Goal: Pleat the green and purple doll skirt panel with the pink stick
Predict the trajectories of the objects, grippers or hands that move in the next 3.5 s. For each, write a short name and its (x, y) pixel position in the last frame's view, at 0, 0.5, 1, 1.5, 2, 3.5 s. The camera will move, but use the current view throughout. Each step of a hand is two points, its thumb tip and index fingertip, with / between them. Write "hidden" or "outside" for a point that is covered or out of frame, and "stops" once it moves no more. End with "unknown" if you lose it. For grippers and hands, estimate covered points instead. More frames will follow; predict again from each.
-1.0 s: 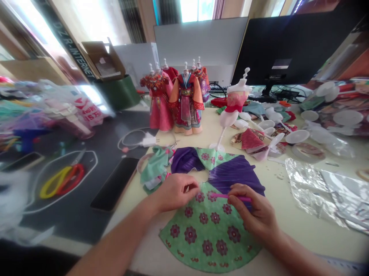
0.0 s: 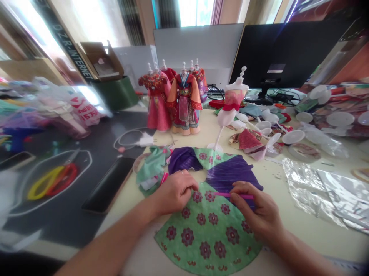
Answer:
pink stick: (233, 195) (232, 196) (230, 196) (230, 196) (235, 196) (287, 166)
left hand: (188, 188)/(199, 193) (195, 201)/(204, 207) (197, 202)/(206, 206) (199, 202)/(206, 207) (202, 205)/(210, 207) (204, 199)/(216, 197)
right hand: (233, 195)/(234, 198) (232, 195)/(233, 199) (231, 195)/(232, 199) (231, 195)/(233, 200) (234, 194)/(237, 201) (288, 164)/(289, 168)

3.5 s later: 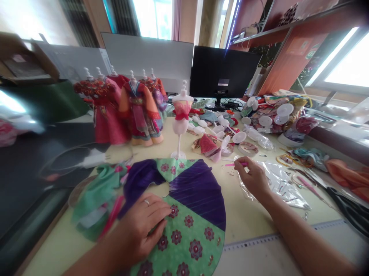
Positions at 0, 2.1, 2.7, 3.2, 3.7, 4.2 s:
pink stick: (235, 165) (205, 203) (206, 202) (210, 199) (218, 184) (255, 160)
left hand: (163, 218)/(175, 213) (178, 247)/(181, 248) (187, 270)/(190, 237) (189, 269)/(191, 237) (189, 269)/(195, 232) (186, 266)/(195, 230)
right hand: (235, 163)/(237, 166) (203, 195)/(208, 201) (203, 194)/(207, 201) (208, 192)/(212, 199) (220, 177)/(222, 182) (254, 156)/(256, 160)

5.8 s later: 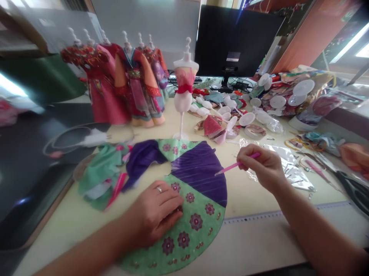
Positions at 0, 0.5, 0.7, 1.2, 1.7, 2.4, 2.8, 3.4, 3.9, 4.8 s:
pink stick: (237, 164) (229, 204) (228, 205) (227, 207) (228, 208) (229, 206) (232, 201) (240, 194) (233, 161) (221, 170)
left hand: (180, 211)/(188, 204) (198, 248)/(205, 231) (207, 263)/(207, 236) (211, 265)/(210, 229) (212, 262)/(211, 227) (213, 260)/(213, 226) (212, 261)/(214, 224) (196, 217)/(200, 211) (190, 183)/(198, 182) (199, 186)/(205, 186)
right hand: (238, 158)/(242, 164) (228, 203)/(234, 212) (228, 204)/(234, 213) (228, 205)/(234, 216) (228, 207)/(234, 218) (230, 206)/(234, 217) (234, 199)/(235, 210) (244, 190)/(241, 197) (241, 151)/(245, 159) (224, 158)/(227, 165)

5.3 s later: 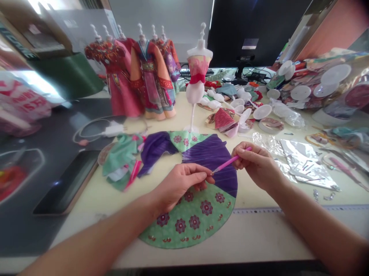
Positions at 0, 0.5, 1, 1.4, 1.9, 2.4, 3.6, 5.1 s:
pink stick: (231, 161) (231, 160) (239, 156) (243, 153) (247, 150) (231, 174) (231, 201) (223, 215)
left hand: (209, 174)/(213, 175) (205, 171)/(211, 174) (191, 153)/(194, 154) (201, 173)/(206, 169) (202, 199)/(207, 200) (196, 203)/(202, 199) (194, 253)/(204, 256) (199, 261)/(206, 261)
right hand: (236, 149)/(237, 156) (236, 150)/(238, 156) (246, 145)/(252, 153) (251, 142)/(257, 151) (254, 140)/(259, 150) (236, 160)/(240, 168) (231, 195)/(235, 204) (221, 212)/(228, 220)

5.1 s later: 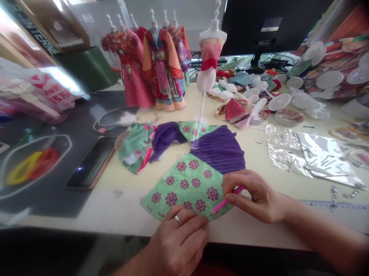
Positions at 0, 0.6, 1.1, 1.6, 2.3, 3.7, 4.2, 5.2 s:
pink stick: (228, 199) (241, 175) (256, 154) (271, 134) (266, 134) (278, 132) (277, 132) (282, 130)
green and purple doll skirt panel: (197, 167) (196, 168) (187, 166) (183, 170) (166, 182) (181, 188) (186, 186) (178, 169)
green doll top with pink trim: (135, 147) (135, 147) (135, 147) (135, 147) (135, 147) (138, 135) stops
left hand: (203, 236)/(210, 238) (196, 234)/(205, 237) (150, 199)/(158, 208) (223, 161)/(225, 165) (189, 134)/(186, 138) (156, 138)/(153, 147) (194, 155)/(192, 163) (215, 136)/(215, 143)
right hand: (227, 195)/(233, 203) (247, 164)/(248, 172) (267, 140)/(266, 151) (286, 123)/(284, 132) (279, 125)/(279, 133) (295, 119)/(295, 130) (294, 119)/(293, 131) (298, 118)/(298, 130)

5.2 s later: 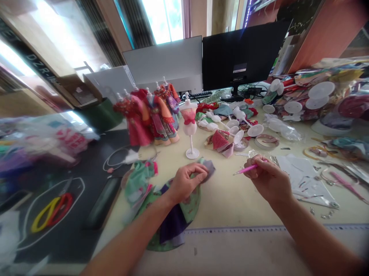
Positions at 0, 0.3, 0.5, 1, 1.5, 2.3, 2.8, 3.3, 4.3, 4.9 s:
pink stick: (248, 169) (247, 170) (248, 169) (250, 169) (235, 169) (221, 173) (220, 176) (220, 184) (218, 204) (214, 222)
green and purple doll skirt panel: (173, 209) (177, 197) (177, 199) (182, 204) (187, 207) (189, 209) (184, 194) (185, 199) stops
left hand: (201, 173)/(203, 179) (204, 211)/(205, 216) (203, 211)/(208, 220) (203, 193)/(201, 200) (222, 240)/(221, 248) (177, 223)/(181, 228) (178, 204)/(180, 210) (186, 242)/(192, 246) (184, 252)/(191, 254) (189, 255)/(196, 251)
right hand: (255, 160)/(259, 169) (256, 161)/(258, 169) (256, 161)/(259, 169) (258, 160)/(261, 169) (243, 163)/(246, 168) (232, 167)/(232, 171) (228, 170)/(227, 174) (225, 176)/(226, 179) (220, 198)/(221, 203) (220, 221)/(216, 223)

